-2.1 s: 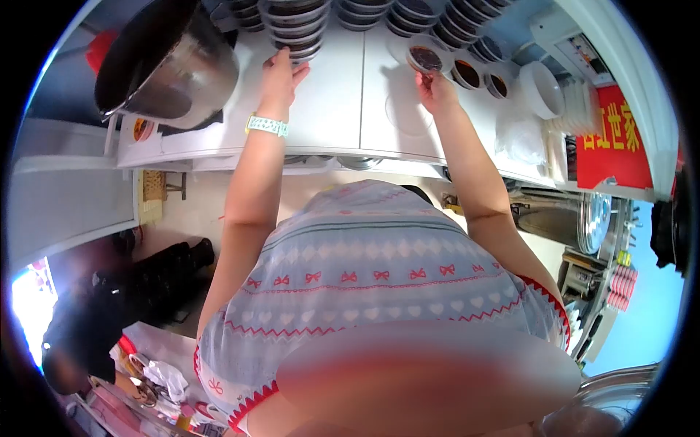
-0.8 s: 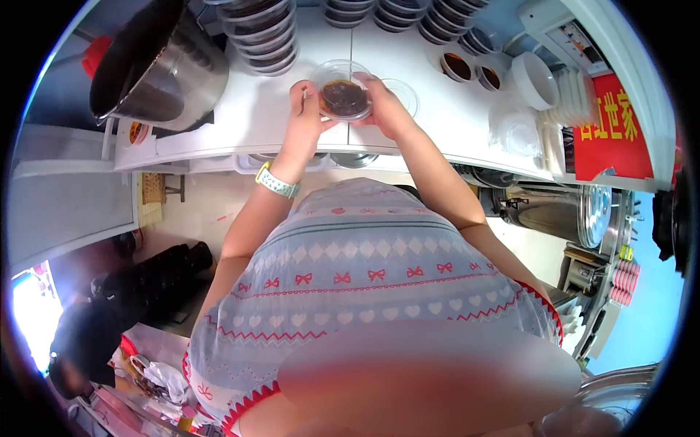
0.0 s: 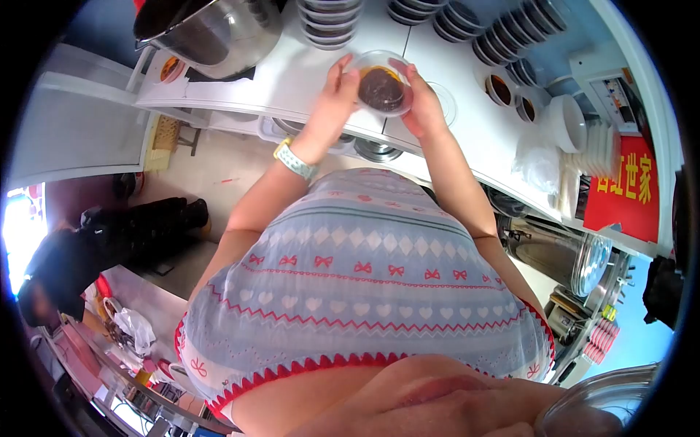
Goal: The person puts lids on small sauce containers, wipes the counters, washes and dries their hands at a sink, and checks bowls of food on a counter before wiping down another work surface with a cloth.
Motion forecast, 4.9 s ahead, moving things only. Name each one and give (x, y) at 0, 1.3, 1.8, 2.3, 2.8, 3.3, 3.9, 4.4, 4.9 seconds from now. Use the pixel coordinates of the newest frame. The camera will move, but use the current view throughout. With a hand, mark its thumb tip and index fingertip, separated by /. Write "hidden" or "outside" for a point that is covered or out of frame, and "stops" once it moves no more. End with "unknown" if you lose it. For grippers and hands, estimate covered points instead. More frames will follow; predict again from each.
clear tub of dark sauce: (381, 86) (293, 83) (299, 80) (303, 71) (334, 40) (362, 14) outside (361, 3) (361, 3)
tall stack of lidded sauce tubs: (329, 20) (329, 20) (333, 2) (349, 0) outside outside outside outside outside
left hand: (357, 75)/(365, 65) (268, 77)/(270, 75) (267, 80)/(265, 73) (274, 75)/(270, 71) (312, 38)/(307, 38) outside outside (413, 58)/(414, 52) (452, 120)/(455, 116)
right hand: (408, 70)/(386, 65) (355, 42)/(350, 44) (349, 30)/(346, 39) (360, 29)/(357, 33) (378, 13)/(371, 14) outside (410, 23)/(403, 22) (522, 117)/(516, 117) (538, 124)/(532, 121)

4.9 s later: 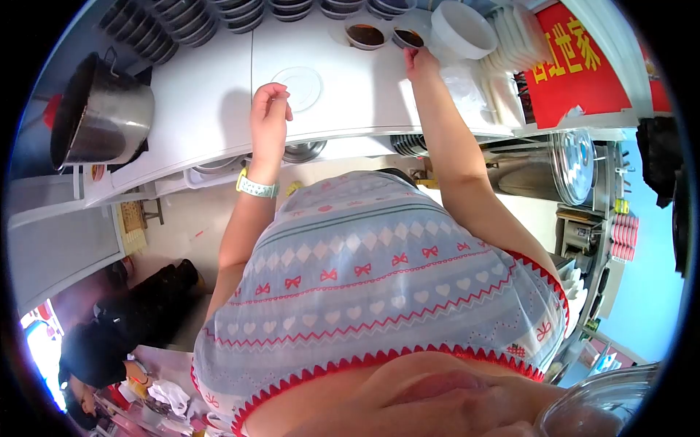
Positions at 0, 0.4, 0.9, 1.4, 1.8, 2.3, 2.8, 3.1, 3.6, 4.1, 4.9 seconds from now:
clear tub of dark sauce: (409, 37) (397, 84) (345, 109) (355, 105) (347, 112) (274, 138) (182, 149) (161, 133) (147, 87) (222, 36) hidden
clear round plastic lid: (296, 90) (296, 90) (284, 117) (345, 100) (342, 105) (282, 125) (196, 138) (172, 125) (147, 84) (219, 34) hidden
left hand: (284, 97)/(286, 91) (306, 122)/(307, 109) (288, 148)/(287, 140) (348, 132)/(352, 123) (315, 111)/(310, 100) (256, 126)/(264, 111) (206, 134)/(219, 124) (198, 117)/(199, 112) (176, 81)/(169, 81) (323, 122)/(329, 111) (511, 284)/(514, 288)
right hand: (422, 45)/(415, 45) (415, 92)/(412, 95) (373, 107)/(373, 111) (374, 91)/(368, 83) (364, 96)/(361, 92) (306, 90)/(290, 96) (237, 78)/(224, 93) (227, 75)/(217, 80) (271, 94)/(260, 88) (489, 384)/(458, 376) (552, 415)/(550, 414)

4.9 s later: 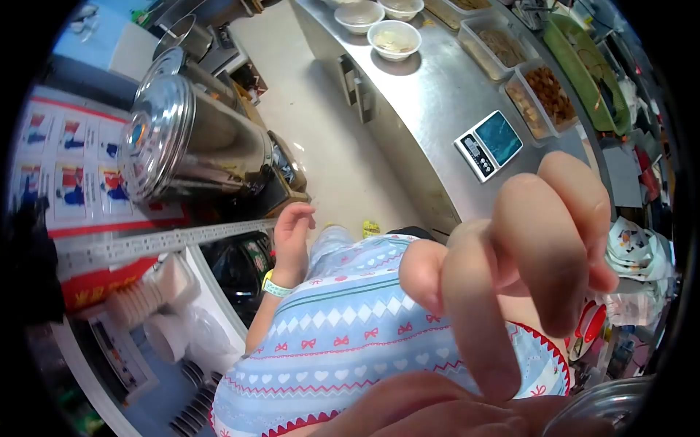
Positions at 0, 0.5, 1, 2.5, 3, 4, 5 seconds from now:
white paper napkin: hidden hidden hidden hidden hidden outside (213, 26)
left hand: (306, 221)/(308, 213) (285, 79)/(288, 73) outside outside outside outside (216, 22)/(219, 29)
right hand: (573, 319)/(574, 290) outside outside outside outside outside (199, 31)/(215, 31)

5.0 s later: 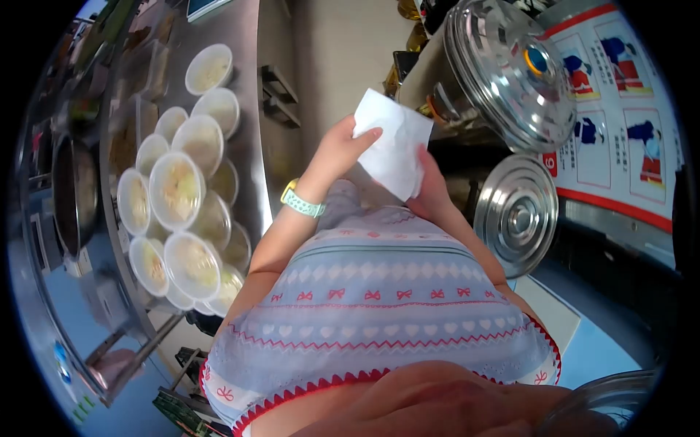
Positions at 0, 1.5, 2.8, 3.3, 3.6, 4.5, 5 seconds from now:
white paper napkin: (392, 142) outside outside outside outside stops
left hand: (381, 132)/(380, 123) outside outside outside outside stops
right hand: (421, 143)/(392, 137) outside outside outside outside outside outside

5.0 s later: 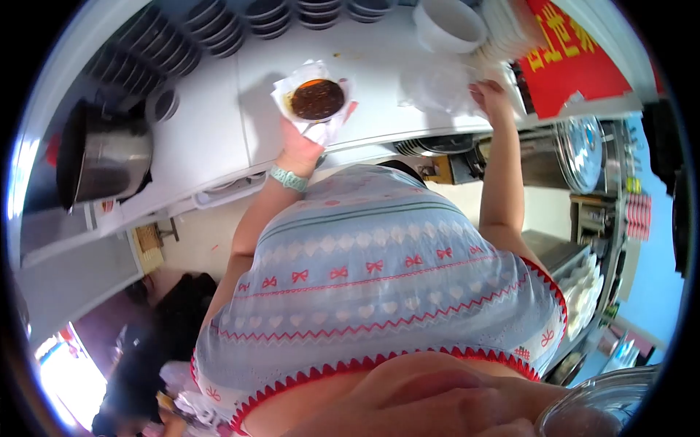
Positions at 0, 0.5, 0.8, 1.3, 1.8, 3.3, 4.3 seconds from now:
clear tub of dark sauce: (316, 99) (312, 98) (309, 100) (304, 100) (308, 104) (289, 113) (293, 111)
clear round plastic lid: hidden (445, 38) (294, 96) (296, 98) (301, 100) (282, 114) (287, 112)
white paper napkin: (314, 125) (323, 123) (316, 127) (308, 127) (320, 136) (277, 151) (272, 148)
left hand: (286, 90)/(321, 74) (273, 91)/(308, 69) (279, 92)/(303, 76) (278, 94)/(297, 76) (290, 101)/(306, 86) (246, 109)/(269, 100) (245, 102)/(275, 100)
right hand: (477, 82)/(478, 82) (462, 77)/(457, 63) (330, 113)/(306, 105) (314, 125)/(294, 104) (304, 127)/(290, 101) (300, 83)/(287, 88) (292, 66)/(281, 90)

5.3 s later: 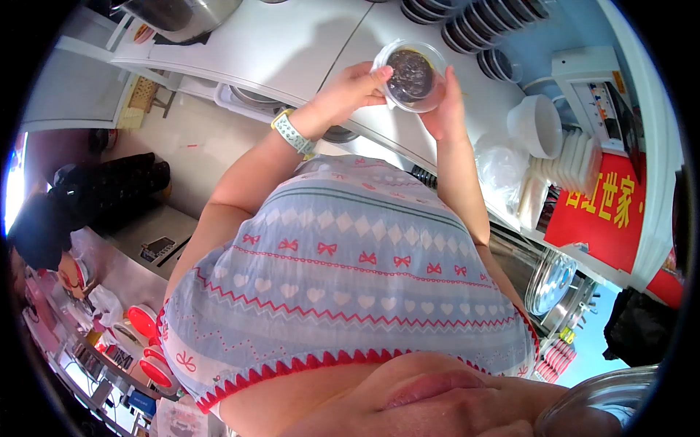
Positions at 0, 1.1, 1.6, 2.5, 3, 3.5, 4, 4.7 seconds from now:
clear tub of dark sauce: (411, 78) (393, 90) (414, 72) (397, 65) (378, 24) outside outside outside
clear round plastic lid: (412, 75) (400, 89) (405, 78) (413, 59) (401, 17) outside outside outside
white paper napkin: (385, 66) (385, 71) (407, 67) (384, 63) (295, 79) (285, 114) (342, 82) (462, 71)
left hand: (388, 69)/(397, 71) (396, 73)/(414, 73) (406, 96)/(406, 64) (383, 75)/(390, 63) (294, 80)/(301, 72) (274, 100)/(286, 100) (326, 69)/(343, 59) (369, 102)/(392, 102)
right hand: (445, 68)/(411, 64) (390, 115)/(392, 62) (430, 68)/(426, 38) (404, 62)/(421, 33) (430, 13)/outside outside (343, 97)/(334, 79) (466, 82)/(456, 71)

